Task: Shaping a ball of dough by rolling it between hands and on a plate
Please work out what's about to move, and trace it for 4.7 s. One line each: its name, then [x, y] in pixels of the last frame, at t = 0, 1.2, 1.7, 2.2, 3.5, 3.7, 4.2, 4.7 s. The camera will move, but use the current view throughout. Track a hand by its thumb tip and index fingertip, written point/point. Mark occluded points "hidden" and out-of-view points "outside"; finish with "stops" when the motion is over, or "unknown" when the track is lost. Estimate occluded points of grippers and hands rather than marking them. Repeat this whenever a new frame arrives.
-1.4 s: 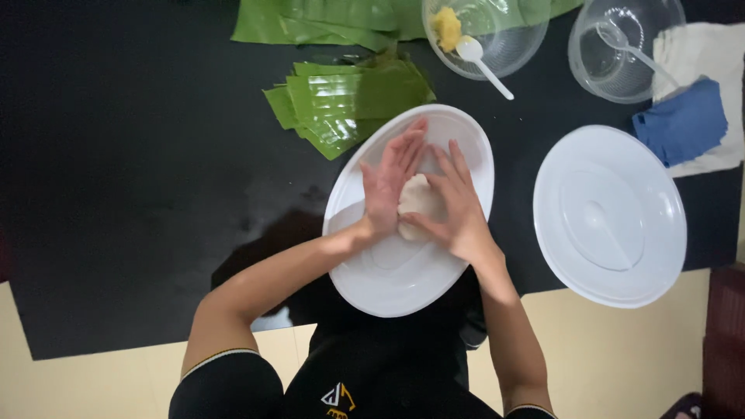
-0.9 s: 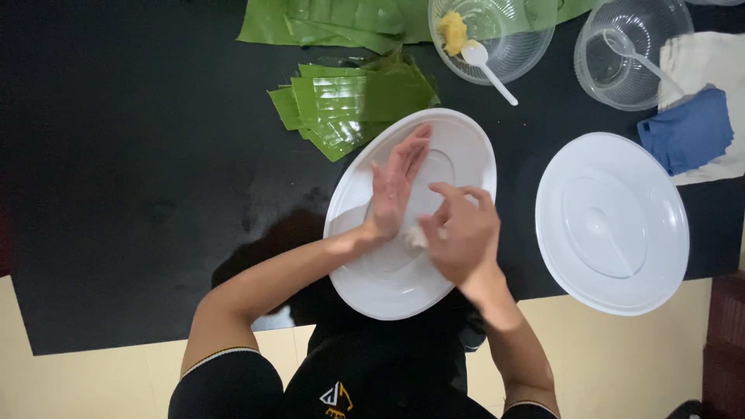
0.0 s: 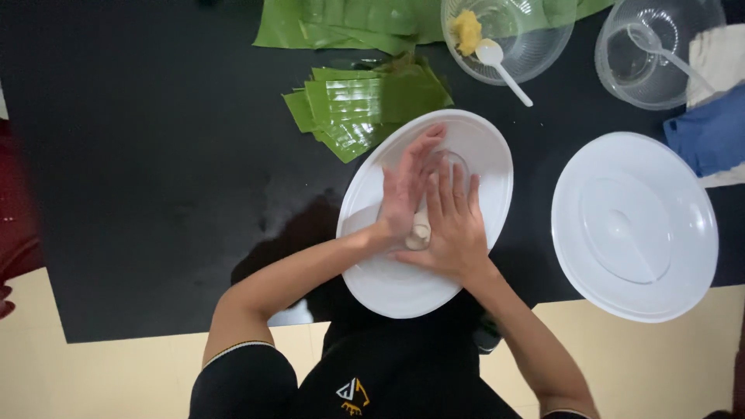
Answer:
white dough ball: [420, 230] [431, 234] hidden hidden [416, 224] [416, 223] [409, 226] [412, 250]
left hand: [378, 167]/[437, 137] [389, 162]/[431, 143] [385, 168]/[428, 141] [368, 157]/[432, 131] [376, 154]/[432, 132] [381, 152]/[432, 132] [366, 152]/[428, 130] [362, 146]/[427, 135]
right hand: [389, 255]/[426, 173] [432, 276]/[439, 250] [418, 207]/[440, 168] [419, 205]/[444, 163] [426, 226]/[421, 223] [429, 235]/[429, 222] [382, 233]/[406, 187] [389, 262]/[412, 238]

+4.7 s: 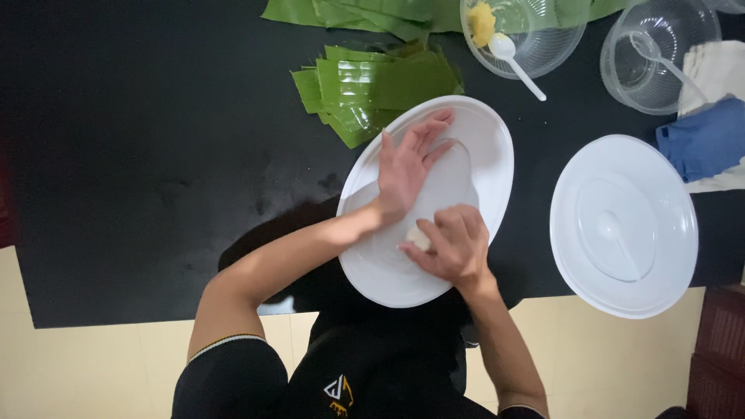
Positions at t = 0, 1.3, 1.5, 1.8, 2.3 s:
white dough ball: [423, 239] [444, 162] [445, 165] [446, 170] [453, 174]
left hand: [378, 130]/[443, 123] [412, 128]/[469, 127] [427, 136]/[471, 135] [472, 179]/[471, 166] [479, 198]/[477, 177]
right hand: [400, 249]/[422, 226] [455, 158]/[475, 122] [492, 146]/[487, 103] [476, 137]/[438, 138] [444, 175]/[433, 160]

